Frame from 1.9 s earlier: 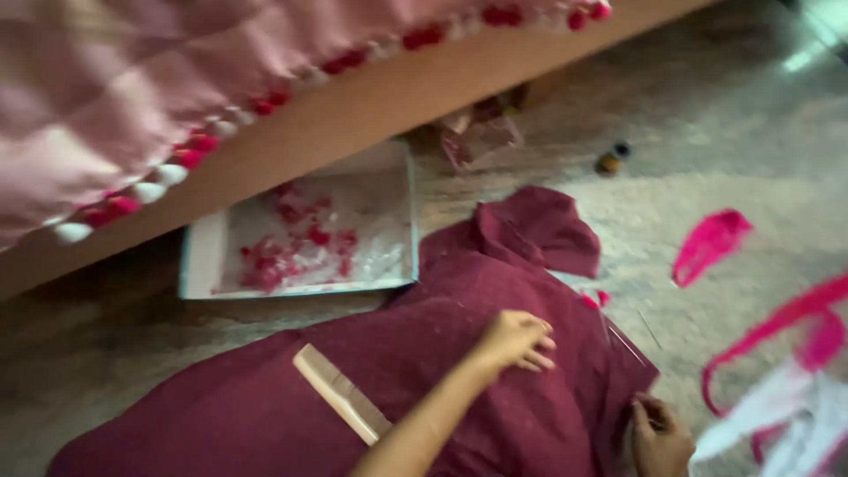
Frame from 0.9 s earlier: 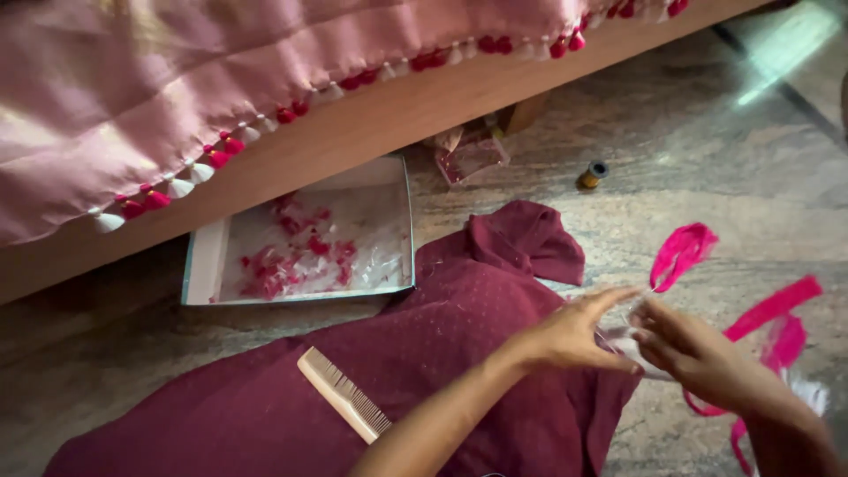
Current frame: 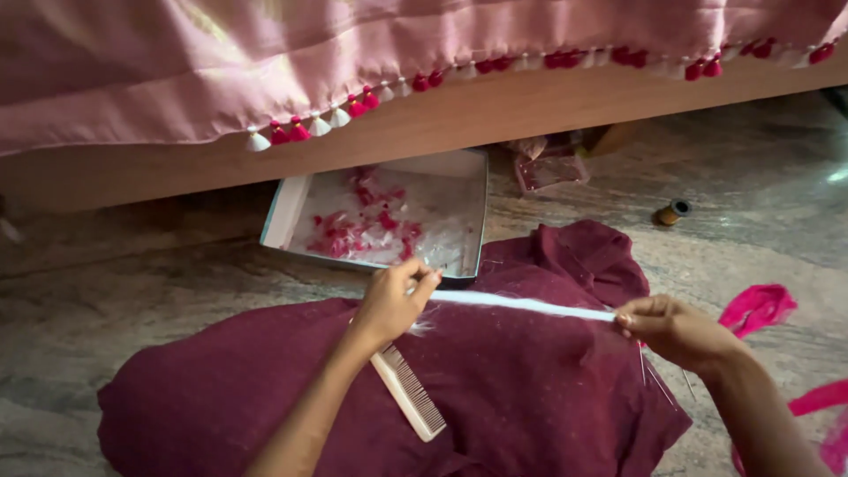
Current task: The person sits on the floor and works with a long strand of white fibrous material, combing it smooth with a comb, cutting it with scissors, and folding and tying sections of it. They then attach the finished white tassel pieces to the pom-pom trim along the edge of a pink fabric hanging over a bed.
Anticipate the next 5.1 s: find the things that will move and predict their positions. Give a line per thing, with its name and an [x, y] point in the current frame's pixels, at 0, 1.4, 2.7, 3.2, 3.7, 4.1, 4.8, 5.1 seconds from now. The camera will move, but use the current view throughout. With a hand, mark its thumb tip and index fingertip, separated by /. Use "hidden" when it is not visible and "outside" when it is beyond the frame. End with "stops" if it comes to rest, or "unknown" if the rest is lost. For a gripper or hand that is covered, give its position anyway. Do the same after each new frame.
white fiber strand: [504, 302] [487, 321] [471, 347] [475, 351] [481, 348] [472, 346] [461, 346] [446, 335]
peach comb: [405, 391] [541, 357] [582, 353] [629, 347] [496, 374] [583, 346] [668, 352] [537, 438]
left hand: [438, 274]/[433, 280] [403, 294]/[405, 289] [362, 356]/[372, 354] [362, 364]/[371, 361] [360, 363]/[369, 361] [359, 361]/[367, 357] [351, 354]/[361, 349] [345, 312]/[354, 305]
right hand: [620, 325]/[616, 330] [590, 414]/[588, 383] [622, 422]/[616, 389] [658, 401]/[660, 385] [566, 426]/[544, 389] [630, 408]/[629, 388] [696, 396]/[682, 382] [572, 387]/[565, 374]

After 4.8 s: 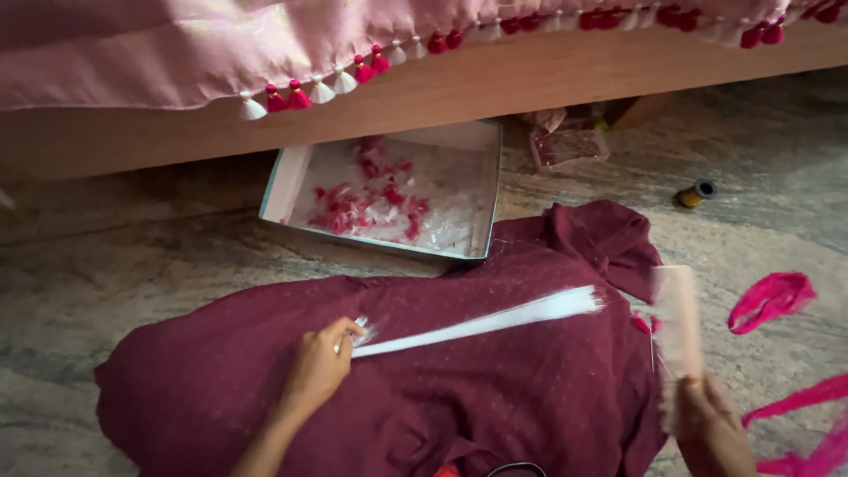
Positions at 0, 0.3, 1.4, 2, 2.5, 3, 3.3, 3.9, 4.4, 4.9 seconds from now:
white fiber strand: [464, 329] [453, 318] [435, 320] [418, 330] [352, 340] [375, 321] [382, 321] [348, 360] [356, 353] [352, 352]
peach comb: [678, 338] [535, 432] stops
left hand: [348, 335]/[358, 330] [342, 292]/[352, 285] [298, 310]/[305, 302] [313, 321]/[318, 313] [291, 299]/[300, 291] [269, 313]/[276, 304] [265, 316]/[272, 307] [470, 292]/[469, 291] [533, 318]/[515, 302] [503, 332]/[501, 324]
right hand: [699, 380]/[685, 366] [576, 371]/[568, 357] [586, 315]/[576, 319] [561, 308]/[557, 282] [367, 361]/[362, 352] [523, 310]/[513, 311] [545, 303]/[537, 308] [528, 312]/[523, 317] [535, 320]/[519, 318] [522, 326]/[507, 326]

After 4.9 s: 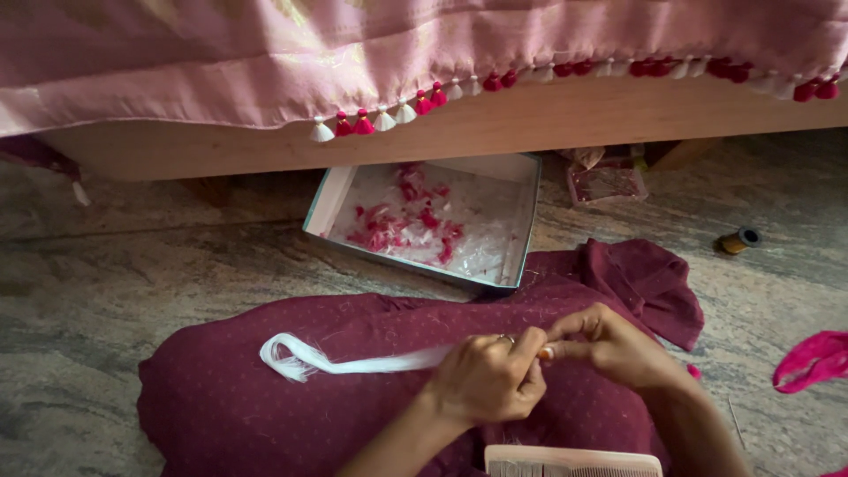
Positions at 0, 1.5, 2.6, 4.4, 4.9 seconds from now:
white fiber strand: [384, 363] [336, 373] [335, 370] [375, 371] [313, 372]
black-handled scissors: hidden [558, 407] [517, 326] [458, 467] hidden
left hand: [531, 358]/[530, 350] [436, 269]/[436, 271] [436, 259]/[435, 261] [405, 264]/[420, 237] [420, 266]/[450, 257]
right hand: [548, 354]/[534, 352] [614, 446]/[607, 431] [524, 384]/[556, 387] unknown

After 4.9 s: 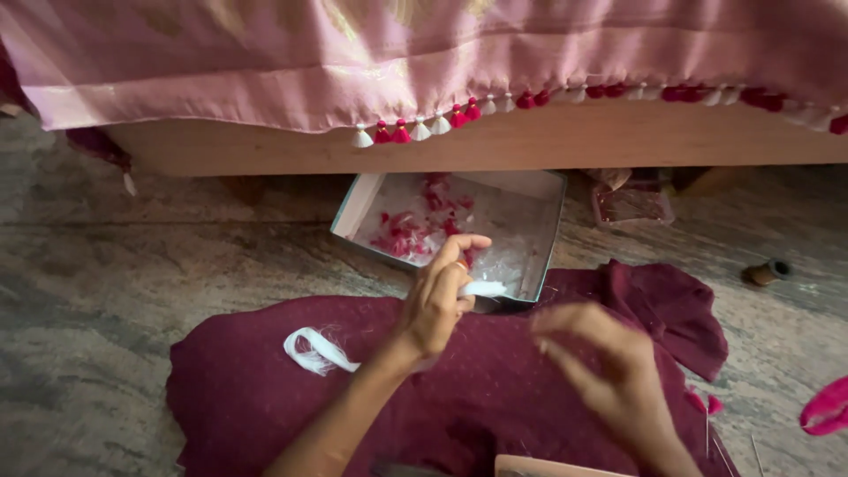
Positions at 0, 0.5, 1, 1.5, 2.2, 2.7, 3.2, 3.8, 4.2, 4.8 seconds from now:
white fiber strand: [344, 363] [361, 370] [362, 369] [362, 371] [358, 370] [363, 369] [359, 370] [365, 370] [376, 369] [427, 360]
left hand: [453, 269]/[483, 262] [478, 288]/[490, 293] [476, 278]/[503, 270] [474, 278]/[499, 260] [470, 276]/[496, 255] [487, 284]/[500, 253] [487, 289]/[498, 252] [510, 286]/[512, 272] [540, 373]/[547, 346] [595, 356]/[600, 348]
right hand: [543, 359]/[538, 344] [507, 308]/[503, 292] [508, 298]/[504, 300] [515, 296]/[509, 297] [548, 286]/[535, 273] [522, 299]/[510, 294] [545, 286]/[535, 276] [521, 334]/[513, 313] [550, 360]/[542, 364] [666, 387]/[656, 370]

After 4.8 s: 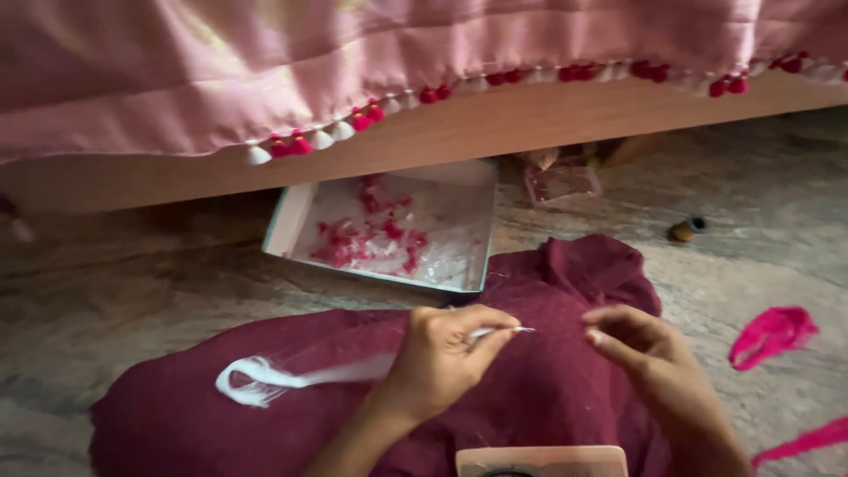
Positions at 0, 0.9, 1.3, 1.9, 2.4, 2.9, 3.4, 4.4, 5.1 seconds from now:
white fiber strand: [351, 371] [342, 364] [335, 367] [321, 376] [312, 379] [314, 376] [315, 381] [303, 384] [314, 385]
long metal needle: hidden [665, 384] [668, 383] [510, 318] [485, 310] [476, 317] [453, 310] [437, 315] [438, 311]
left hand: [515, 334]/[519, 325] [472, 316]/[472, 318] [465, 304]/[470, 306] [449, 309]/[454, 305] [437, 316]/[443, 312] [429, 317]/[435, 312] [425, 314]/[430, 310] [408, 320]/[413, 316] [407, 305]/[414, 308]
right hand: [593, 346]/[584, 332] [684, 400]/[683, 405] [673, 398]/[685, 398] [530, 328]/[528, 315] [482, 312]/[479, 308] [473, 314]/[472, 320] [470, 313]/[472, 318] [459, 315]/[458, 322] [452, 317]/[448, 322]

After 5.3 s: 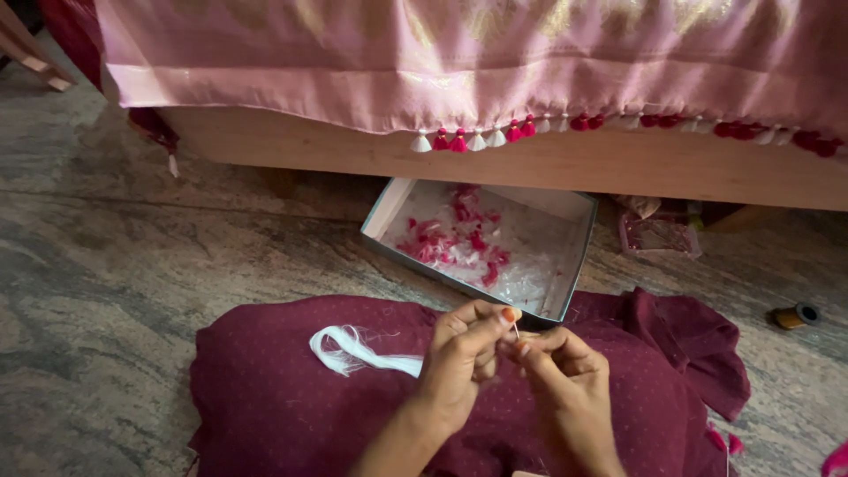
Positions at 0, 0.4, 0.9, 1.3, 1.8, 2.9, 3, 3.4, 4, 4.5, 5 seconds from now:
long metal needle: [517, 331] [512, 343] [504, 360] hidden hidden hidden hidden hidden [546, 317] [551, 321] [543, 327]
left hand: [502, 316]/[511, 318] [513, 323]/[516, 328] [467, 279]/[501, 319] [520, 338]/[526, 313] [521, 367]/[516, 344] [551, 379]/[530, 351] [550, 382]/[538, 348] [556, 357]/[536, 328] [528, 309]/[509, 263] [541, 323]/[537, 309] [529, 315]/[533, 322]
right hand: [531, 350]/[528, 351] [527, 334]/[524, 313] [522, 323]/[527, 319] [542, 333]/[529, 336] [537, 341]/[526, 348] [536, 356]/[524, 353] [534, 355]/[523, 352] [547, 323]/[542, 325] [557, 336]/[546, 330] [565, 336]/[559, 325] [542, 332]/[550, 331]

